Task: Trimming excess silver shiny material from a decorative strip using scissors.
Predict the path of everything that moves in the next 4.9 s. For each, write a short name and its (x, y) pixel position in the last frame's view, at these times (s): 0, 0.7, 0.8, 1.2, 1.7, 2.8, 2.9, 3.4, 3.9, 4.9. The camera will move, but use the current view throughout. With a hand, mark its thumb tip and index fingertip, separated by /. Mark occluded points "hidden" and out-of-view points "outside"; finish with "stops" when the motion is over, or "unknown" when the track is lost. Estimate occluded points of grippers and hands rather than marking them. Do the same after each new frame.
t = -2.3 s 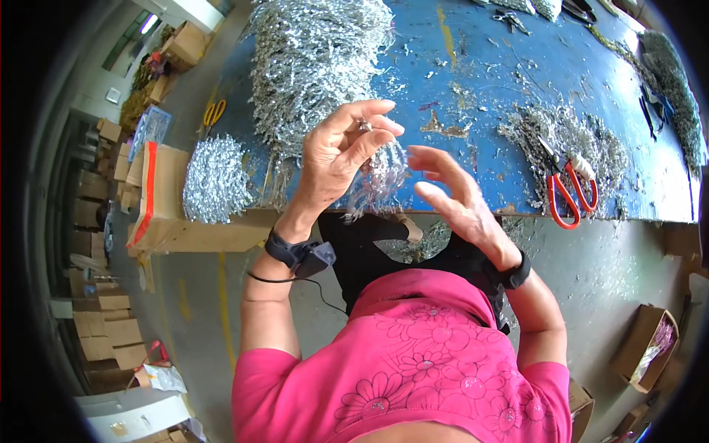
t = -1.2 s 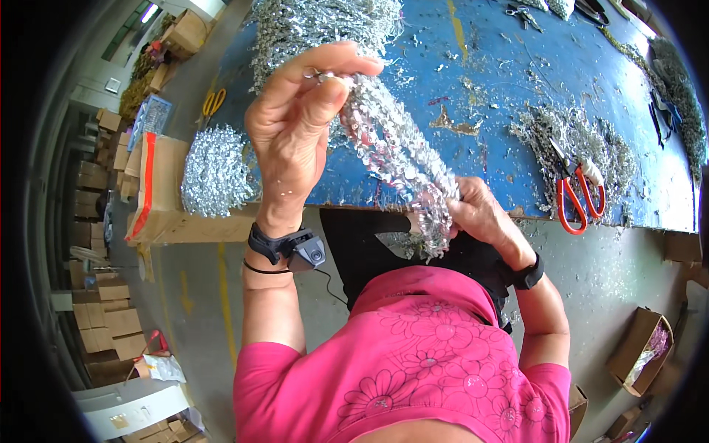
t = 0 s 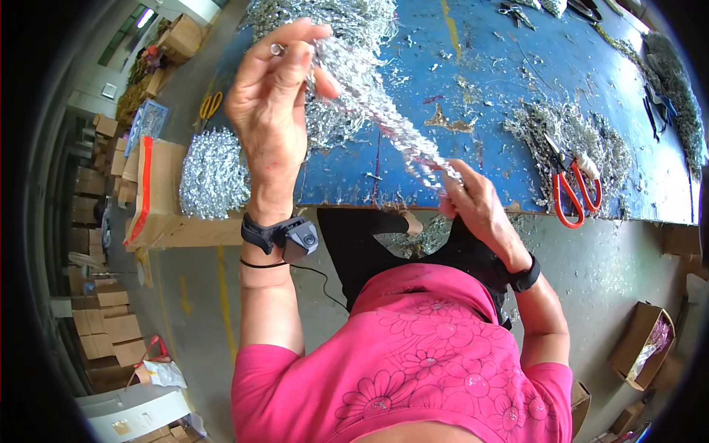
silver tinsel strand bundle: (379, 113) (432, 138) (439, 155) (456, 141) (448, 176) (430, 175) (431, 175) (428, 178) (430, 177) (445, 181)
left hand: (293, 50)/(303, 24) (358, 74)/(365, 45) (381, 76)/(389, 49) (437, 122)/(437, 108) (371, 155)/(374, 145) (366, 184)/(369, 178) (365, 184)/(369, 178) (354, 183)/(360, 177) stops
right hand: (440, 187)/(438, 174) (498, 227)/(496, 190) (531, 237)/(492, 195) (436, 154)/(432, 137) (495, 214)/(485, 190) (496, 186)/(489, 163) (498, 188)/(490, 163) (493, 189)/(490, 166) (502, 187)/(498, 168) (573, 195)/(586, 178)

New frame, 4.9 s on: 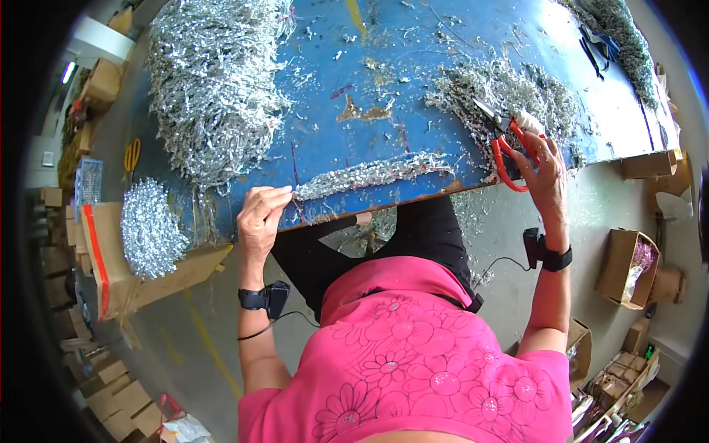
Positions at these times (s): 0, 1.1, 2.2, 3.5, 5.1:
silver tinsel strand bundle: (373, 174) (368, 173) (365, 175) (350, 182) (348, 183)
red-handled scissors: (510, 142) (498, 211) (459, 227) (434, 229) (431, 228)
left hand: (284, 202)/(288, 195) (285, 199)/(288, 194) (285, 202)/(287, 197) (403, 180)/(409, 164) (401, 184)/(409, 174)
right hand: (517, 155)/(528, 134) (539, 210)/(478, 227) (480, 240)/(440, 242) (421, 255)/(422, 231) (419, 242)/(431, 241)

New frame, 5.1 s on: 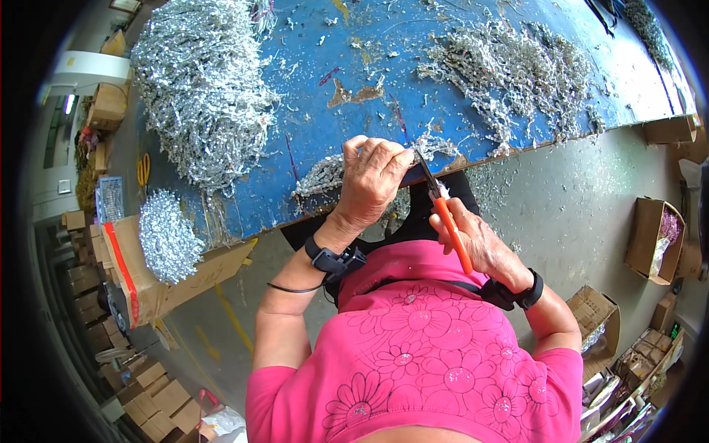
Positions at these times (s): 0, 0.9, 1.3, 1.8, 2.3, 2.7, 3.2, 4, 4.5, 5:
silver tinsel strand bundle: (349, 169) (339, 171) (343, 171) (342, 168) (345, 169) (341, 168) (367, 168) (363, 167) (367, 170) (359, 170)
red-handled scissors: (442, 208) (447, 204) (457, 211) (448, 209) (439, 211) (444, 201) (455, 201) (438, 199) (437, 204) (431, 204)
left hand: (406, 165)/(412, 154) (403, 166)/(413, 156) (405, 162)/(410, 153) (393, 157)/(405, 147) (398, 167)/(407, 157) (401, 164)/(405, 151) (393, 146)/(394, 134) (393, 151)/(387, 142) (386, 148)/(383, 150) (383, 151)/(385, 154)
right hand: (430, 224)/(445, 222) (434, 220)/(450, 216) (446, 227)/(454, 227) (441, 229)/(447, 227) (430, 234)/(435, 214) (435, 213)/(444, 217) (448, 218)/(449, 212) (432, 219)/(431, 210) (428, 231)/(431, 222) (423, 232)/(436, 208)

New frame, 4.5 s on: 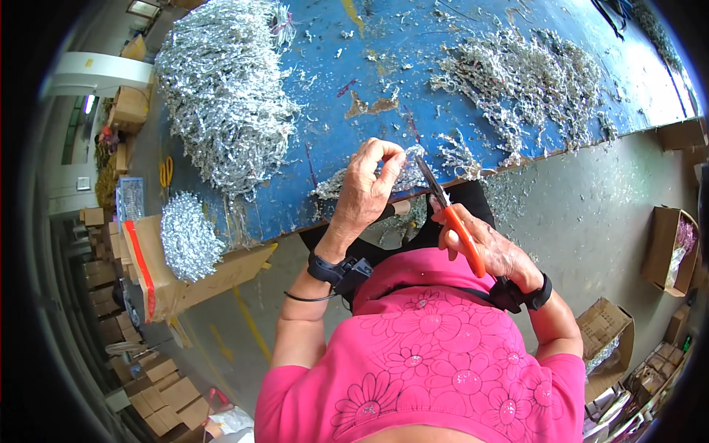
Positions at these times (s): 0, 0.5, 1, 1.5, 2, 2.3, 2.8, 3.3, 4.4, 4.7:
left hand: (400, 157)/(398, 159) (398, 160)/(399, 163) (398, 157)/(399, 162) (406, 175)/(405, 160) (407, 169)/(406, 165) (400, 159)/(404, 162) (399, 159)/(402, 164) (400, 165)/(403, 167) (397, 139)/(403, 128) (400, 136)/(401, 133)
right hand: (440, 238)/(444, 230) (435, 239)/(449, 216) (434, 243)/(451, 212) (439, 235)/(449, 218) (452, 222)/(435, 223) (449, 218)/(435, 222) (448, 219)/(432, 219) (434, 226)/(437, 221) unknown

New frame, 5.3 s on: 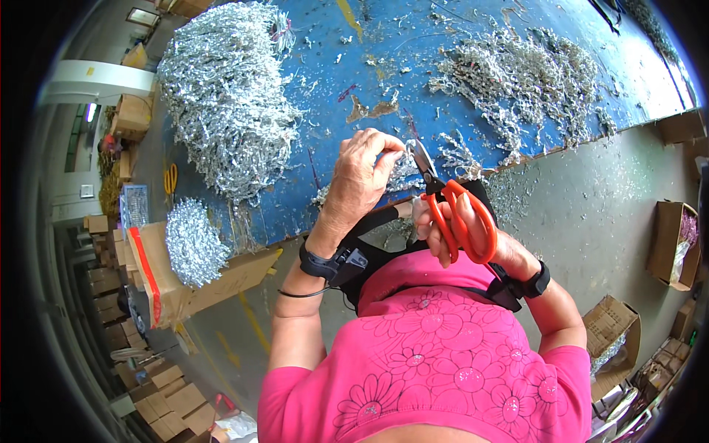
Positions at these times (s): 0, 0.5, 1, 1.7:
silver tinsel strand bundle: (390, 177) (373, 172) (360, 178) (368, 175)
red-handled scissors: (445, 202) (505, 201) (486, 208) (474, 215)
left hand: (397, 152)/(398, 149) (399, 206)/(398, 199) (416, 178)/(415, 174) (402, 177)/(402, 157)
right hand: (461, 189)/(419, 223) (533, 205)/(473, 209) (496, 221)/(462, 210) (474, 235)/(457, 222)

